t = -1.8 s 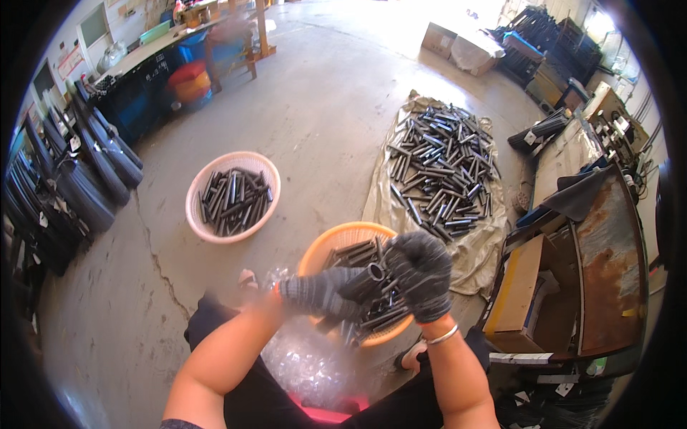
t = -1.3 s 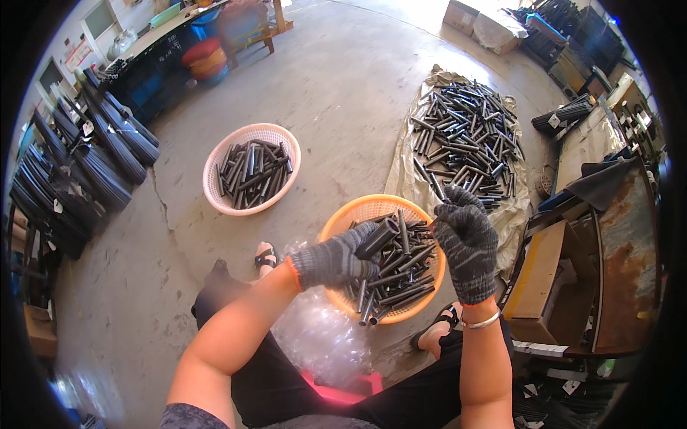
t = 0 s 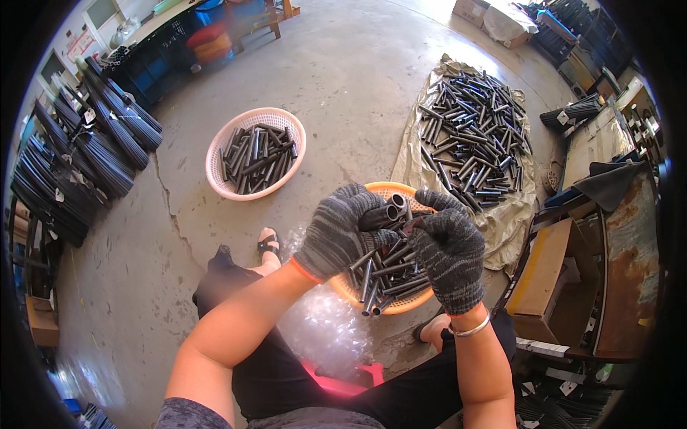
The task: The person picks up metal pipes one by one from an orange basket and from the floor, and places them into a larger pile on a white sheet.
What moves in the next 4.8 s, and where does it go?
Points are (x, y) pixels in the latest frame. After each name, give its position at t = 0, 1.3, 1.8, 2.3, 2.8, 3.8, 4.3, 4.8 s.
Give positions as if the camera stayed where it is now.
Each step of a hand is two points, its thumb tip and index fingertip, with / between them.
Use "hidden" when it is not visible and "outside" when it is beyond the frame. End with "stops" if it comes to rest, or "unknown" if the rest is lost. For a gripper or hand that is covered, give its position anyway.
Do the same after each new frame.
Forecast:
small flat metal scraper blade: (413, 222) (419, 225) (487, 199) (508, 208) (518, 211) (505, 220) (492, 224) (440, 237)
bunch of short dark metal pipes: (380, 216) (389, 248) (373, 241) (325, 220) (333, 233) hidden hidden hidden
bunch of dark metal pipes, one longer: hidden hidden hidden hidden hidden (364, 281) (374, 269) (401, 211)
left hand: (392, 236)/(389, 207) (394, 272)/(415, 243) (370, 265)/(387, 241) (343, 223)/(343, 207) (347, 223)/(343, 219) (374, 295)/(358, 270) (380, 278)/(381, 272) (417, 257)/(419, 224)
right hand: (415, 235)/(421, 227) (431, 222)/(433, 216) (503, 202)/(508, 196) (512, 211)/(516, 206) (524, 220)/(525, 214) (496, 241)/(499, 224) (495, 227)/(494, 226) (437, 251)/(444, 246)

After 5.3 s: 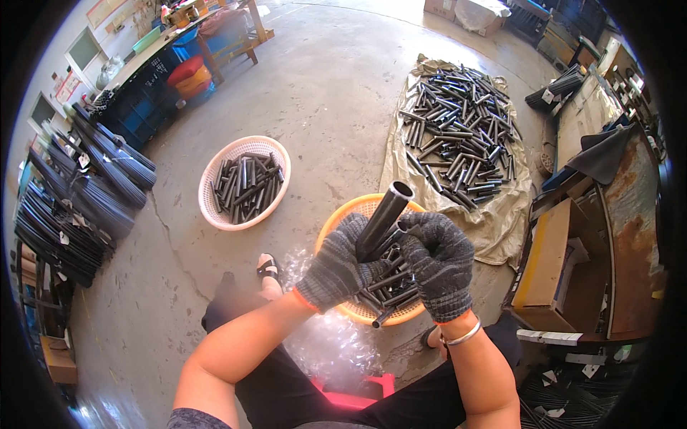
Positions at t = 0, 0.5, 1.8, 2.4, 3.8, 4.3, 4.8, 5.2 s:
small flat metal scraper blade: (406, 232) hidden hidden (367, 233) (377, 241) (380, 243) (402, 225) (459, 207)
bunch of dark metal pipes, one longer: (381, 223) (389, 249) (354, 267) (332, 223) (359, 220) (365, 225) (361, 260) (351, 262)
left hand: (392, 267)/(390, 226) (399, 271)/(393, 245) (353, 294)/(362, 261) (348, 261)/(351, 240) (363, 250)/(353, 239) (375, 264)/(379, 238) (368, 300)/(385, 272) (357, 296)/(372, 270)
right hand: (406, 240)/(410, 240) (396, 249)/(394, 236) (384, 276)/(383, 268) (384, 259)/(389, 253) (382, 247)/(382, 243) (383, 248)/(381, 243) (403, 234)/(406, 228) (466, 205)/(473, 200)

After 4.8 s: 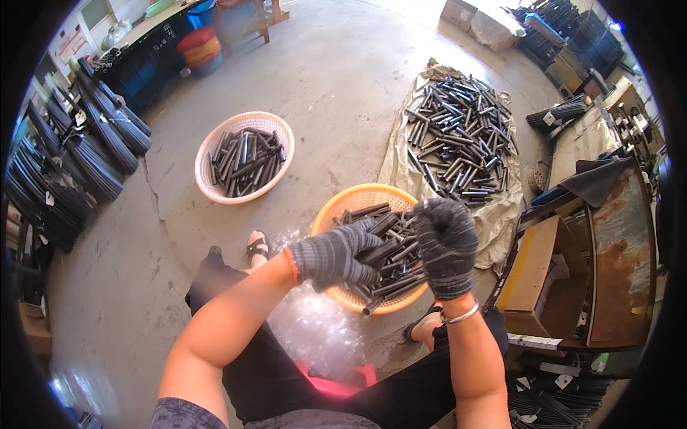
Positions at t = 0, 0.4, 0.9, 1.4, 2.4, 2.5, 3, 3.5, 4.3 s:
small flat metal scraper blade: (420, 211) (473, 202) (467, 209) (459, 215) (487, 217) (486, 224) (476, 232) (466, 233) (504, 215)
bunch of dark metal pipes, one longer: (376, 241) (363, 242) (346, 232) (333, 218) (350, 213) stops
left hand: (379, 281)/(396, 256) (364, 277)/(381, 254) (352, 252)/(363, 233) (348, 238)/(348, 227) (331, 247)/(331, 240) (341, 268)/(346, 266) (347, 287)/(346, 288) (346, 284)/(345, 285) (407, 257)/(410, 249)
right hand: (419, 220)/(424, 215) (480, 201)/(487, 197) (465, 218)/(469, 215) (457, 224)/(458, 215) (477, 231)/(482, 209) (479, 246)/(484, 220) (473, 266)/(471, 237) (465, 260)/(464, 239) (512, 238)/(508, 222)

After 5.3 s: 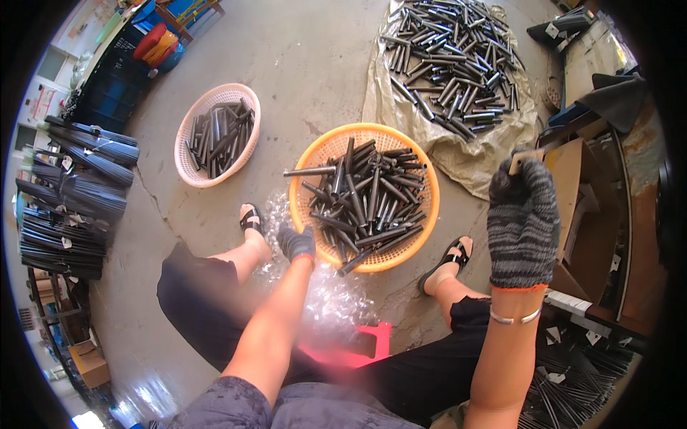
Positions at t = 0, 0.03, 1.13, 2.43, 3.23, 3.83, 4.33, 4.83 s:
small flat metal scraper blade: (526, 161) (528, 164) hidden hidden hidden hidden hidden (352, 194)
pair of dark metal pipes: hidden hidden hidden (466, 138) (417, 147) (318, 206) (316, 206) (325, 207)
left hand: (310, 224)/(288, 218) (314, 223)/(292, 217) (307, 180)/(300, 169) (317, 237)/(322, 213) (328, 234)/(329, 209) (301, 197)/(306, 168) (324, 224)/(329, 197) (330, 224)/(328, 204)
right hand: (529, 174)/(525, 163) (535, 176)/(531, 165) (321, 180)/(322, 170) (459, 147)/(464, 145) (422, 173)/(421, 172) (351, 242)/(343, 237) (368, 204)/(362, 194) (353, 204)/(353, 195)

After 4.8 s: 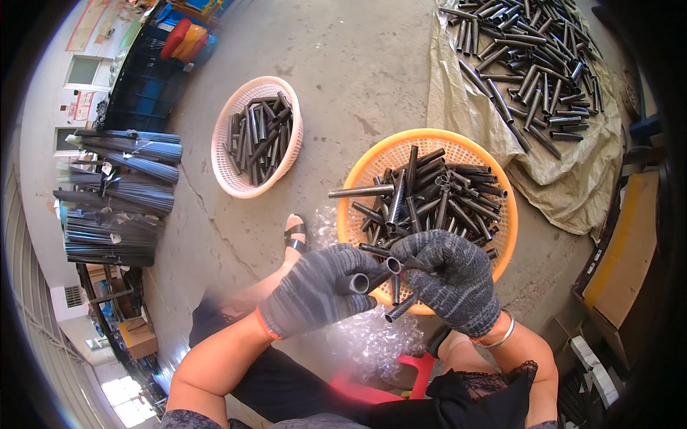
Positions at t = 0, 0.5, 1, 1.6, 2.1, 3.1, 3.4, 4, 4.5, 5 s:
small flat metal scraper blade: (409, 264) (402, 279) hidden hidden (403, 260) (397, 283) (409, 265) (405, 284) (397, 279) (400, 275)
pair of dark metal pipes: (370, 277) (377, 297) (369, 285) (369, 266) (367, 264) (375, 291) (378, 294) (374, 284) (385, 290) (376, 281)
left hand: (375, 300)/(376, 272) (377, 306)/(389, 301) (361, 306)/(376, 289) (388, 291)/(391, 267) (390, 305)/(387, 264) (387, 301)/(381, 282) (380, 318)/(388, 297) (377, 309)/(386, 284) (376, 294)/(382, 275) (387, 310)/(392, 271)
right hand: (409, 278)/(410, 267) (411, 273)/(407, 259) (476, 239)/(480, 235) (389, 300)/(383, 286) (411, 270)/(418, 262) (405, 276)/(403, 265) (422, 260)/(420, 250) (411, 286)/(415, 281) (407, 280)/(400, 265) (416, 274)/(415, 266)

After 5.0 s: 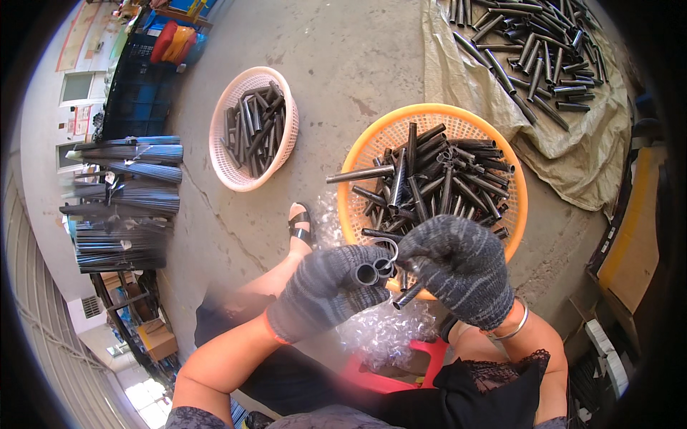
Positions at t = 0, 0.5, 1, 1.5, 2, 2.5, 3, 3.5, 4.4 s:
small flat metal scraper blade: (397, 265) (392, 270) (393, 272) (418, 248) (383, 257) (395, 234) hidden hidden (527, 166)
pair of dark metal pipes: (372, 271) (377, 275) (381, 278) (363, 278) (358, 265) (344, 258) (363, 272) (367, 266) (358, 260)
left hand: (386, 302)/(389, 260) (377, 285)/(374, 262) (381, 282)/(390, 260) (389, 313)/(396, 289) (383, 287)/(374, 269) (373, 283)/(365, 238) (369, 276)/(363, 249) (381, 290)/(378, 260) (366, 285)/(376, 265)
right hand: (415, 263)/(413, 255) (403, 272)/(406, 264) (403, 265)/(400, 253) (426, 252)/(434, 244) (395, 260)/(394, 249) (404, 243)/(405, 228) (386, 268)/(383, 249) (395, 262)/(388, 244) (529, 179)/(526, 162)

